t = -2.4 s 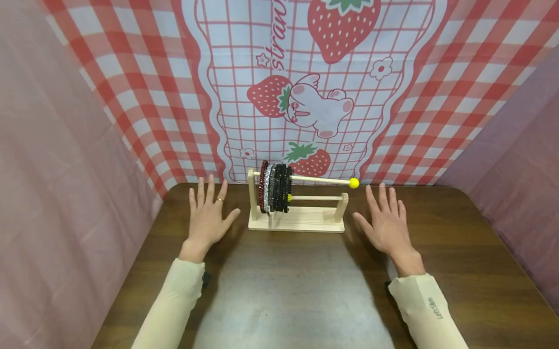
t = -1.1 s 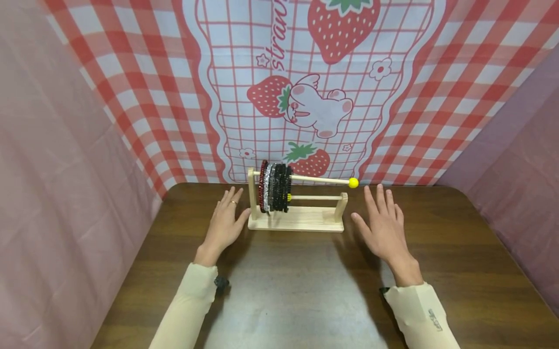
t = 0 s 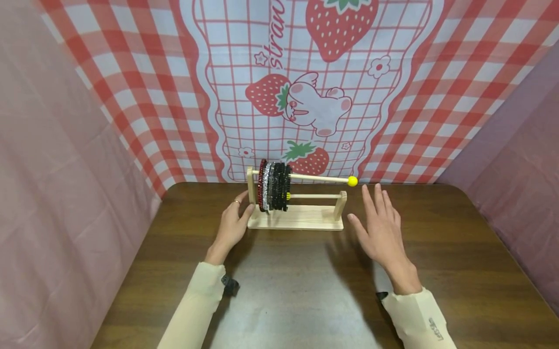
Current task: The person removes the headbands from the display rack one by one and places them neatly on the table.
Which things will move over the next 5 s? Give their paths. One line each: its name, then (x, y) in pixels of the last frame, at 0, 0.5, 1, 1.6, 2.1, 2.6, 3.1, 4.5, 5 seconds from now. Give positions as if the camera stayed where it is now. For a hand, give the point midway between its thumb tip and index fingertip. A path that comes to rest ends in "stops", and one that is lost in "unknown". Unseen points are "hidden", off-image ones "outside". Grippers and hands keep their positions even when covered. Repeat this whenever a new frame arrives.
right hand: (361, 200) (359, 198) (353, 199) (338, 199) (332, 197) (319, 199) (310, 201) (292, 198) (290, 197)

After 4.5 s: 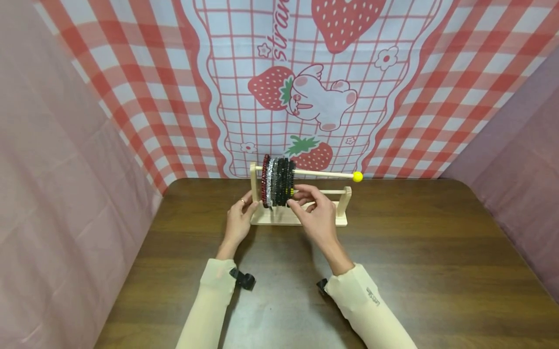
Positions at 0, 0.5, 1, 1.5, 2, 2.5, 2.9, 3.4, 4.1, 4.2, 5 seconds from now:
black ridged headband: (291, 182) (291, 182) (291, 182) (292, 181) (296, 181) (295, 181) (298, 178) (301, 177) (307, 173) (307, 173) (312, 167)
right hand: (296, 194) (294, 193) (294, 193) (294, 193) (294, 193) (296, 191) (302, 190) (308, 188) (315, 184) (315, 183) (322, 176)

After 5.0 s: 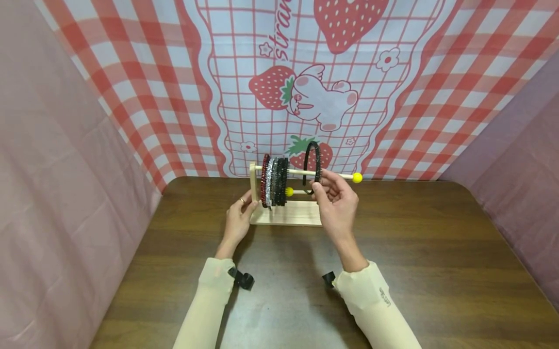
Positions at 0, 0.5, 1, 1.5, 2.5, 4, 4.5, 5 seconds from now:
black ridged headband: (312, 167) (325, 165) (337, 165) (348, 164) (367, 164) (389, 175) (384, 185) (376, 197)
right hand: (322, 176) (335, 174) (348, 173) (359, 172) (377, 172) (397, 187) (397, 200) (392, 212)

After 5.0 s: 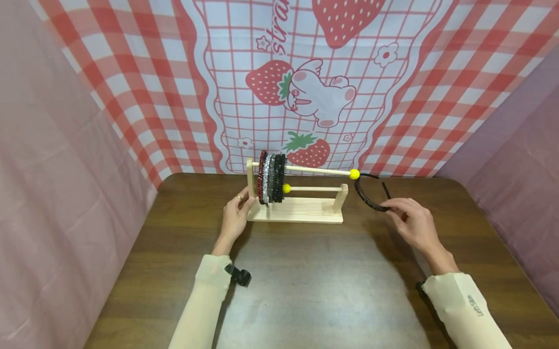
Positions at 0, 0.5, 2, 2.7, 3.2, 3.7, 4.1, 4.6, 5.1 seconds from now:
black ridged headband: (373, 193) (368, 199) (364, 205) stops
right hand: (388, 209) (385, 212) (378, 208) (380, 204) (383, 204) (388, 200) (389, 198) (381, 196) (362, 197)

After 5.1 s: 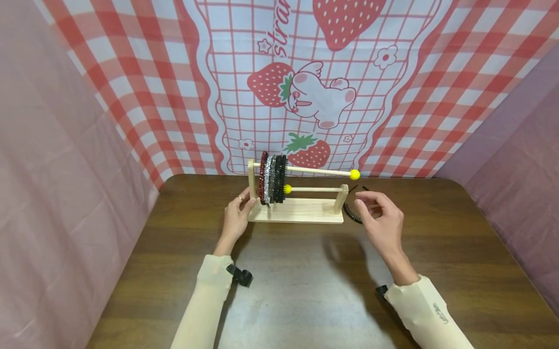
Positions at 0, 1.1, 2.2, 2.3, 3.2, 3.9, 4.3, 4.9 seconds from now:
right hand: (362, 197) (331, 193) (315, 189) (313, 187) (299, 182) (293, 179) stops

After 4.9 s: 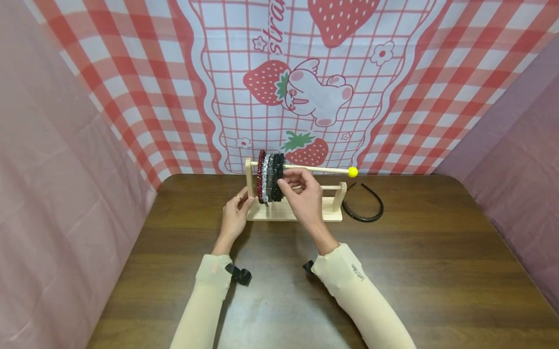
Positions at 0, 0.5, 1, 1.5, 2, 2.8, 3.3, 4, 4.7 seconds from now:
black beaded headband: (281, 177) (281, 177) (283, 178) (284, 177) (285, 177) (292, 178) (294, 178) (297, 176) (298, 175)
right hand: (286, 177) (286, 177) (286, 177) (288, 177) (293, 176) (304, 174) (308, 172) (309, 169) (309, 165)

